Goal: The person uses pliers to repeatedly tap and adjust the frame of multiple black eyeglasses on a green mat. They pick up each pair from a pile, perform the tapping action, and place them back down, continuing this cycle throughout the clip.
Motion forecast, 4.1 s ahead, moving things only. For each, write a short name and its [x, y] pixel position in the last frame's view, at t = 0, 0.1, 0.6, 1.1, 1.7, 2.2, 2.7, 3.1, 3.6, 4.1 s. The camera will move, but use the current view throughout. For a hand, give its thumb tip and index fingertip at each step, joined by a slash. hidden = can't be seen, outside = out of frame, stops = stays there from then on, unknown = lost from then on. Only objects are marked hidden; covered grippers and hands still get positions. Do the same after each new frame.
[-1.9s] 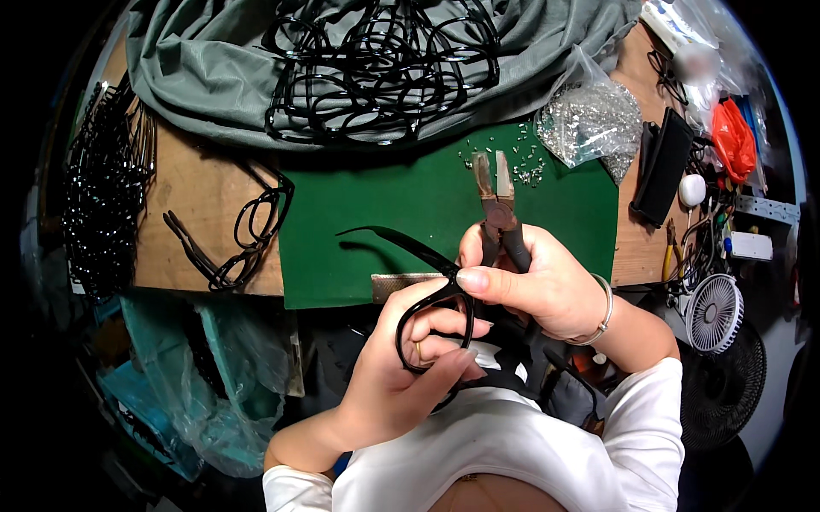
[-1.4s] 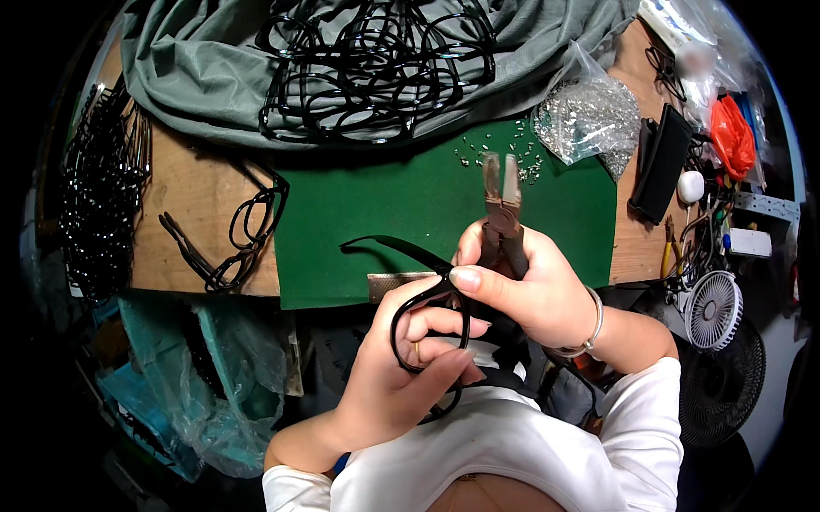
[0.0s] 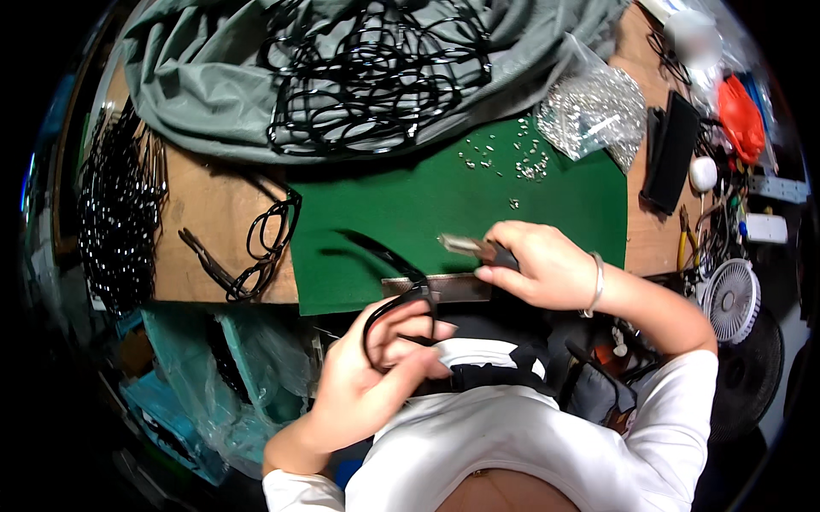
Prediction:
pliers with dark handles: [484, 251] [502, 246] [492, 237] [494, 237] [509, 242] [558, 213] [511, 195] [552, 263] [526, 237] [527, 245]
black eyeglass frame: [407, 305] [369, 279] [238, 289] [171, 256] hidden hidden hidden hidden hidden hidden
black eyeglass frame: hidden hidden hidden hidden [298, 127] [293, 179] [422, 261] [429, 206] [434, 205] [435, 201]
left hand: [419, 349]/[415, 293] [384, 314]/[371, 269] [206, 279]/[240, 253] [144, 244]/[163, 217] [283, 146]/[266, 120] [218, 123]/[253, 130] [462, 367]/[373, 263] [494, 306]/[414, 229] [493, 302]/[412, 225] [495, 312]/[404, 221]
right hand: [489, 273]/[499, 251] [493, 269]/[501, 252] [484, 263]/[495, 247] [486, 265]/[494, 250] [502, 271]/[508, 252] [544, 237]/[550, 220] [529, 215]/[534, 203] [503, 295]/[512, 285] [493, 288]/[492, 290] [493, 300]/[496, 300]

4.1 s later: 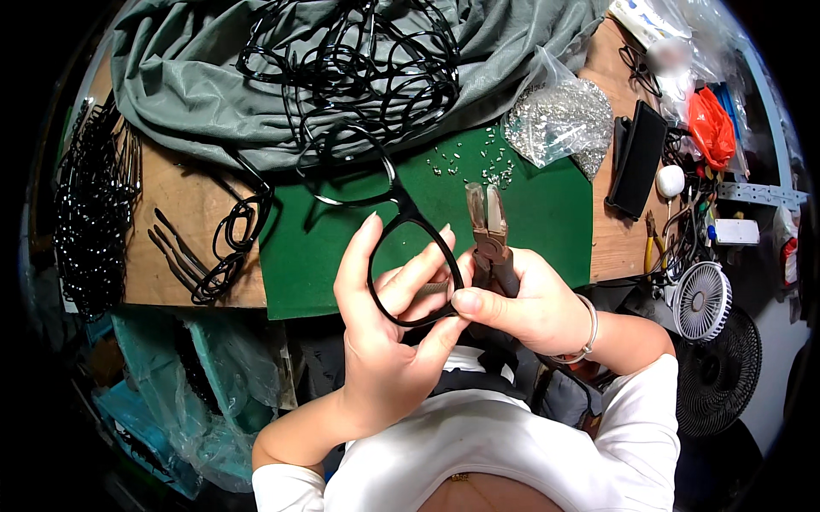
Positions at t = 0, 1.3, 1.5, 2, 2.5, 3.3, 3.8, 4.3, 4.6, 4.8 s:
pliers with dark handles: [491, 244] [478, 259] [478, 326] [449, 333] [474, 255] [483, 241] [467, 216] [484, 317] [470, 317] [471, 313]
black eyeglass frame: [400, 202] [368, 218] [364, 225] [391, 231] [377, 270] [413, 282] [425, 303] [405, 327] [410, 332] [415, 331]
left hand: [460, 312]/[369, 221] [426, 347]/[326, 233] [413, 360]/[321, 238] [426, 347]/[346, 235] [417, 359]/[354, 279] [433, 327]/[412, 276] [444, 347]/[430, 281] [418, 379]/[424, 316] [420, 378]/[429, 323] [430, 375]/[430, 318]
right hand: [458, 298]/[461, 299] [456, 316]/[446, 311] [478, 357]/[474, 340] [454, 362]/[477, 336] [482, 270]/[491, 220] [467, 264]/[468, 248] [441, 268]/[448, 284] [475, 347]/[478, 332] [468, 349]/[476, 332] [469, 336]/[484, 318]

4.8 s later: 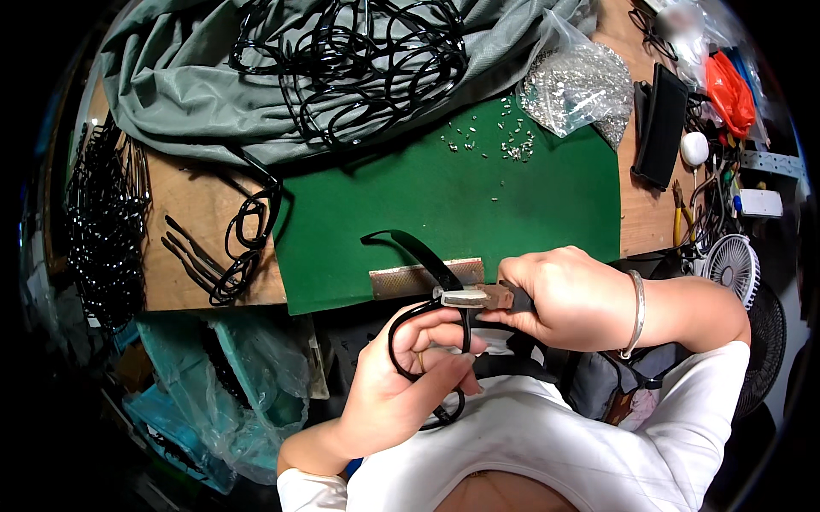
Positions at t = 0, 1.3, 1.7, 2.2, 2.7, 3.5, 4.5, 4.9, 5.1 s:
pliers with dark handles: [497, 297] [516, 228] [519, 243] [503, 187] [493, 186] [490, 215] [470, 311] [503, 205] [515, 219]
black eyeglass frame: [438, 320] [234, 214] [230, 232] stops
black eyeglass frame: hidden hidden [368, 77] [317, 205] [381, 220] [399, 196] [381, 213] [392, 206] [384, 264]
left hand: [456, 366]/[454, 306] [251, 213]/[226, 191] [377, 102]/[376, 94] [238, 334]/[276, 234] [457, 326]/[322, 235] [474, 297]/[374, 224] [446, 330]/[342, 226] [454, 314]/[367, 218] [435, 342]/[361, 272]
right hand: [496, 322]/[512, 301] [500, 258]/[505, 237] [506, 271]/[512, 250] [517, 207]/[520, 191] [507, 207]/[511, 194] [466, 281]/[471, 279] [474, 333]/[495, 306] [511, 229]/[509, 174] [525, 230]/[524, 189]

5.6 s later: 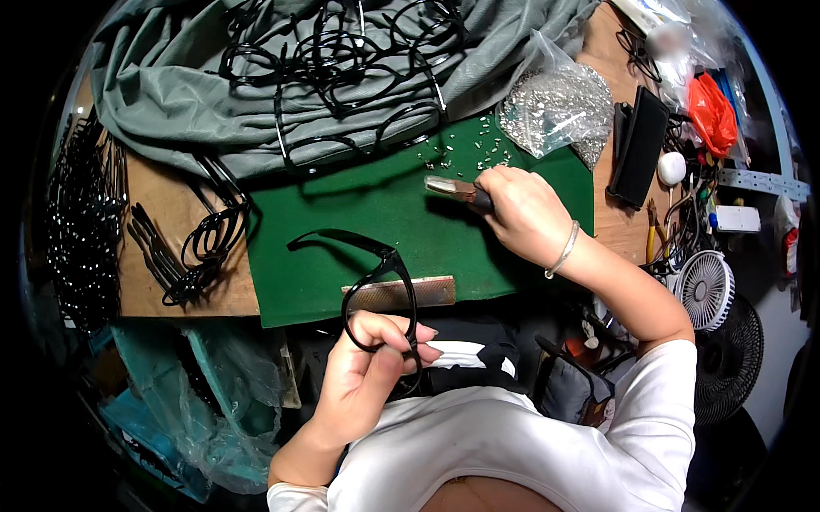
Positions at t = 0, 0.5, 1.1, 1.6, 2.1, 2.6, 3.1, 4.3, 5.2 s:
pliers with dark handles: [466, 193] [465, 235] [465, 234] [467, 320] [477, 303] [469, 214] [465, 205] [471, 209] [454, 249]
black eyeglass frame: [391, 288] [412, 296] [410, 325] [406, 342] [410, 337] [310, 240] [189, 263] hidden hidden
stack of black eyeglass frames: [209, 252] [209, 252] [209, 252] [209, 252] [209, 252] [209, 252] [191, 270] [99, 183] hidden
left hand: [403, 360]/[396, 328] [441, 333]/[406, 275] [430, 382]/[413, 304] [420, 391]/[420, 330] [426, 384]/[423, 322] [333, 268]/[306, 217] [245, 233]/[190, 207] [99, 186]/[101, 185] [360, 120]/[357, 133]
right hand: [490, 208]/[492, 197] [423, 273]/[431, 275] [444, 300]/[447, 302] [467, 357]/[477, 333] [478, 341]/[495, 317] [459, 247]/[477, 237] [460, 235]/[479, 228] [448, 228]/[459, 223] [461, 269]/[463, 244]

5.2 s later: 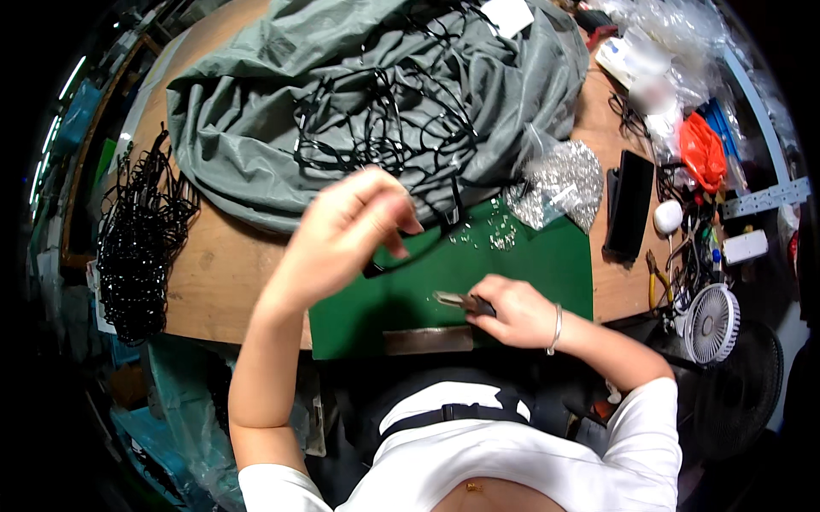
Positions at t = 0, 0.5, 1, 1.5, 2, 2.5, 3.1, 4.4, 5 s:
pliers with dark handles: [470, 303] [492, 273] [476, 259] [490, 307] [468, 295] [464, 363] [463, 261] [474, 295] [464, 273]
black eyeglass frame: [416, 237] [386, 307] [407, 291] [396, 273] [397, 268] [398, 281] [402, 268] [423, 319] [427, 334]
left hand: [401, 211]/[399, 218] [406, 381]/[363, 322] [445, 379]/[375, 296] [458, 341]/[385, 287] [452, 353]/[374, 278] [436, 370]/[375, 287] [444, 350]/[387, 274] [449, 355]/[427, 313] [445, 377]/[433, 323]
right hand: [475, 318]/[477, 300] [503, 285]/[502, 258] [486, 272]/[490, 260] [456, 330]/[462, 321] [451, 340]/[448, 341] [466, 388]/[481, 375] [468, 280]/[467, 245] [453, 310]/[453, 299] [448, 308]/[450, 318]

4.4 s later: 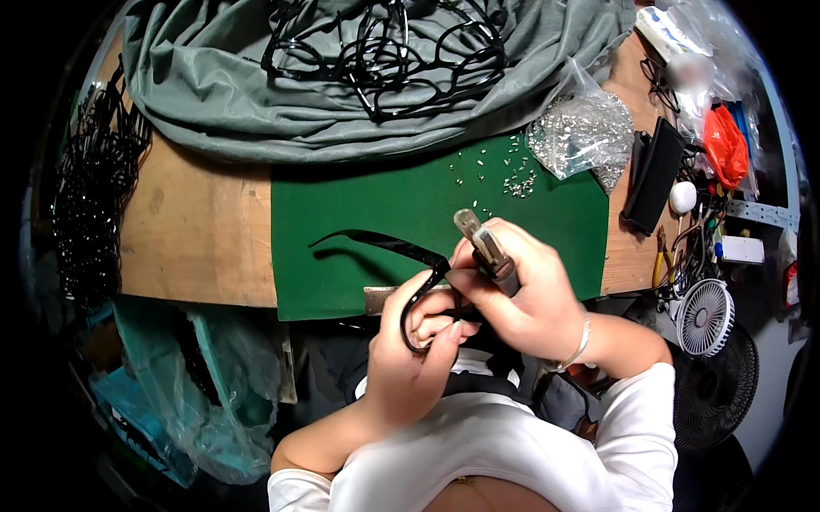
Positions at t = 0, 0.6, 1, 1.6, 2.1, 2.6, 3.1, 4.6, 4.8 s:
pliers with dark handles: [493, 257] [490, 229] [492, 318] [489, 305] [484, 254] [512, 250] [479, 208] [523, 253] [504, 240]
black eyeglass frame: [429, 288] [436, 313] [424, 331] [433, 332] [265, 229] [263, 260] stops
black eyeglass frame: hidden hidden hidden hidden [411, 88] [510, 118] [407, 253] [401, 216] [413, 208]
left hand: [452, 329]/[428, 273] [450, 362]/[437, 289] [434, 380]/[442, 317] [442, 377]/[445, 312] [282, 247]/[275, 220] [437, 92]/[435, 104] [441, 359]/[353, 254] [474, 305]/[384, 241] [473, 308]/[385, 228]
right hand: [464, 274]/[466, 260] [467, 278]/[463, 288] [489, 352]/[498, 337] [492, 337]/[504, 312] [483, 281]/[491, 259] [510, 267]/[513, 251] [500, 224]/[501, 210] [472, 293]/[475, 277] [471, 292]/[469, 291]

